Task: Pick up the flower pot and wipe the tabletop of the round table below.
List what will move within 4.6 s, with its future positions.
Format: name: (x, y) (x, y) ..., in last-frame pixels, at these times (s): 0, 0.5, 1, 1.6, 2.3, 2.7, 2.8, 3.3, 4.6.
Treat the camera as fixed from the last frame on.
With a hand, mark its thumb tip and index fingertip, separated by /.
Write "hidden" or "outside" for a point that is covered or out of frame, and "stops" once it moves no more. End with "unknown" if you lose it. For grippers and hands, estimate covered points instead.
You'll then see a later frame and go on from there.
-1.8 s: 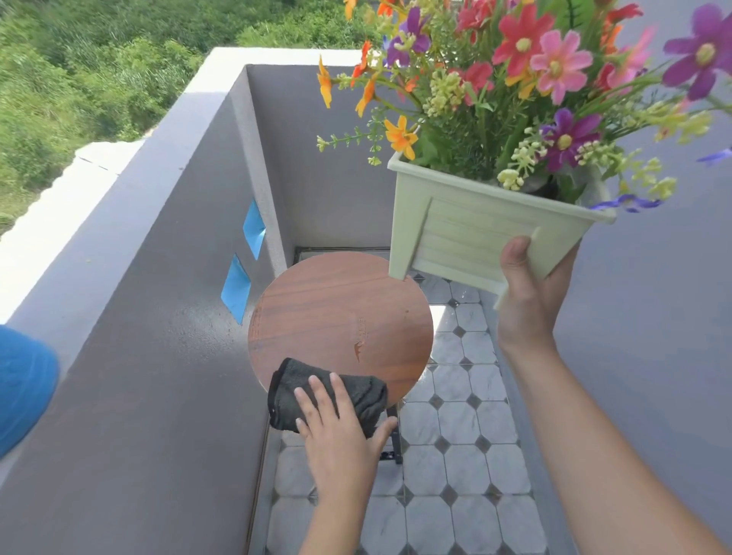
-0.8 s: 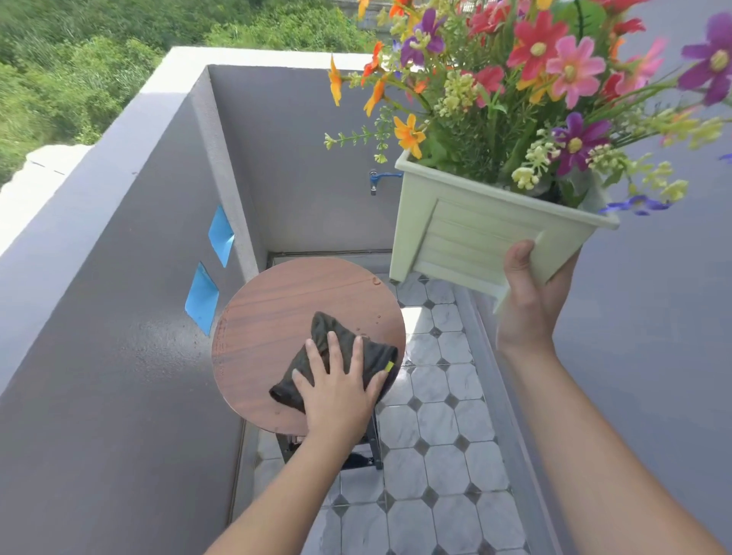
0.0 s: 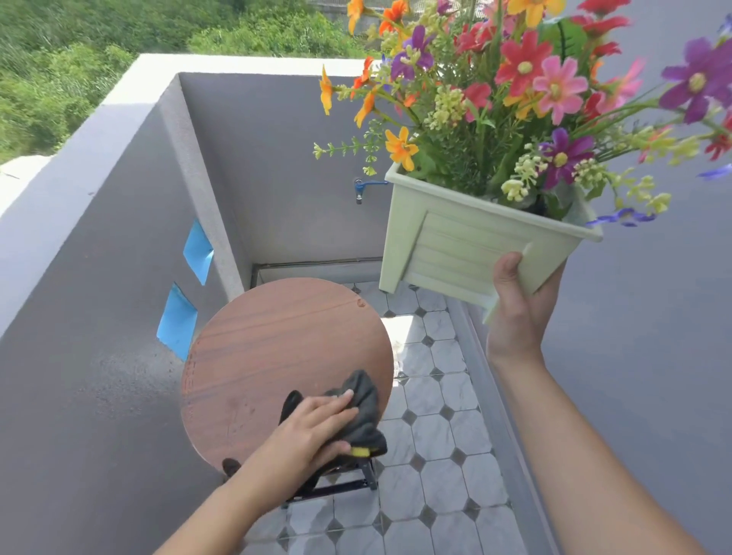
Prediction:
pale green flower pot with colorful flowers: (492, 203) (477, 200) (473, 186) (485, 191) (533, 178) (518, 196) (511, 199) (528, 190) (543, 179)
dark gray and yellow cloth: (334, 423) (292, 301) (328, 447) (191, 394) (348, 320) (336, 414) (344, 370) (343, 386) (225, 309)
left hand: (353, 446)/(354, 414) (318, 298)/(308, 280) (342, 485)/(357, 437) (203, 396)/(208, 361) (378, 344)/(380, 312) (357, 432)/(374, 401) (360, 387)/(368, 363) (360, 416)/(372, 389) (233, 308)/(230, 291)
right hand: (503, 250)/(531, 225) (486, 247)/(511, 224) (481, 234)/(510, 212) (491, 244)/(526, 214) (543, 237)/(584, 206) (523, 246)/(561, 220) (516, 251)/(555, 224) (535, 241)/(572, 219) (545, 234)/(586, 209)

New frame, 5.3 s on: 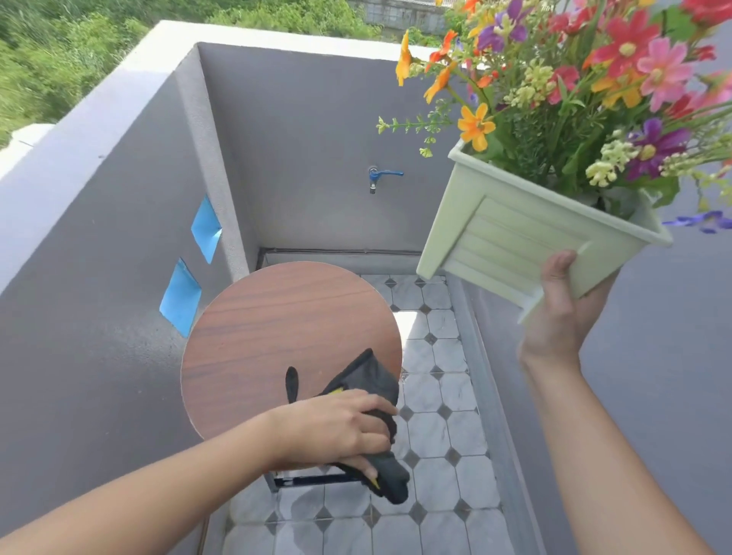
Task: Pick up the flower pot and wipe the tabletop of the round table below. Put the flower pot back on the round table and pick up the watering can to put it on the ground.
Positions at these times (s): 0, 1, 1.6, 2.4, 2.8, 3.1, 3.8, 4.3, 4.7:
pale green flower pot with colorful flowers: (556, 195) (354, 273) (348, 279) (348, 278) (361, 296) stops
dark gray and yellow cloth: (364, 423) (212, 349) (245, 368) (253, 363) (153, 493) outside outside outside outside
left hand: (380, 468)/(373, 441) (240, 330)/(233, 322) (279, 353)/(266, 342) (282, 353)/(268, 346) (187, 450)/(145, 435) outside outside outside outside
right hand: (552, 248)/(600, 226) (362, 327)/(381, 300) (359, 340)/(376, 313) (367, 334)/(383, 314) (272, 472)/(271, 464) outside outside outside (29, 290)/(57, 255)

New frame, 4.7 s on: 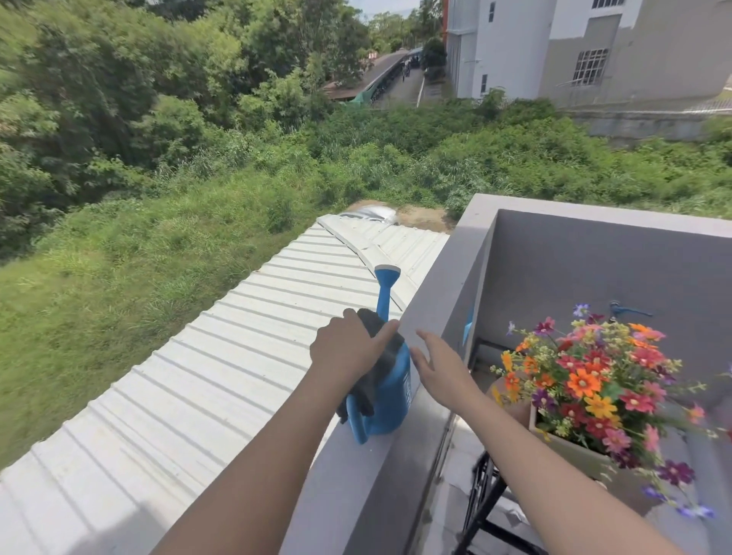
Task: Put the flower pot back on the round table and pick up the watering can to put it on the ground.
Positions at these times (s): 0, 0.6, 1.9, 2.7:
dark gray and yellow cloth: (368, 360) (419, 313) outside outside
blue plastic watering can: (382, 387) (428, 342) outside outside
left hand: (387, 318)/(354, 323) (424, 275)/(402, 286) outside outside
right hand: (412, 348)/(417, 330) (460, 321)/(467, 301) outside outside

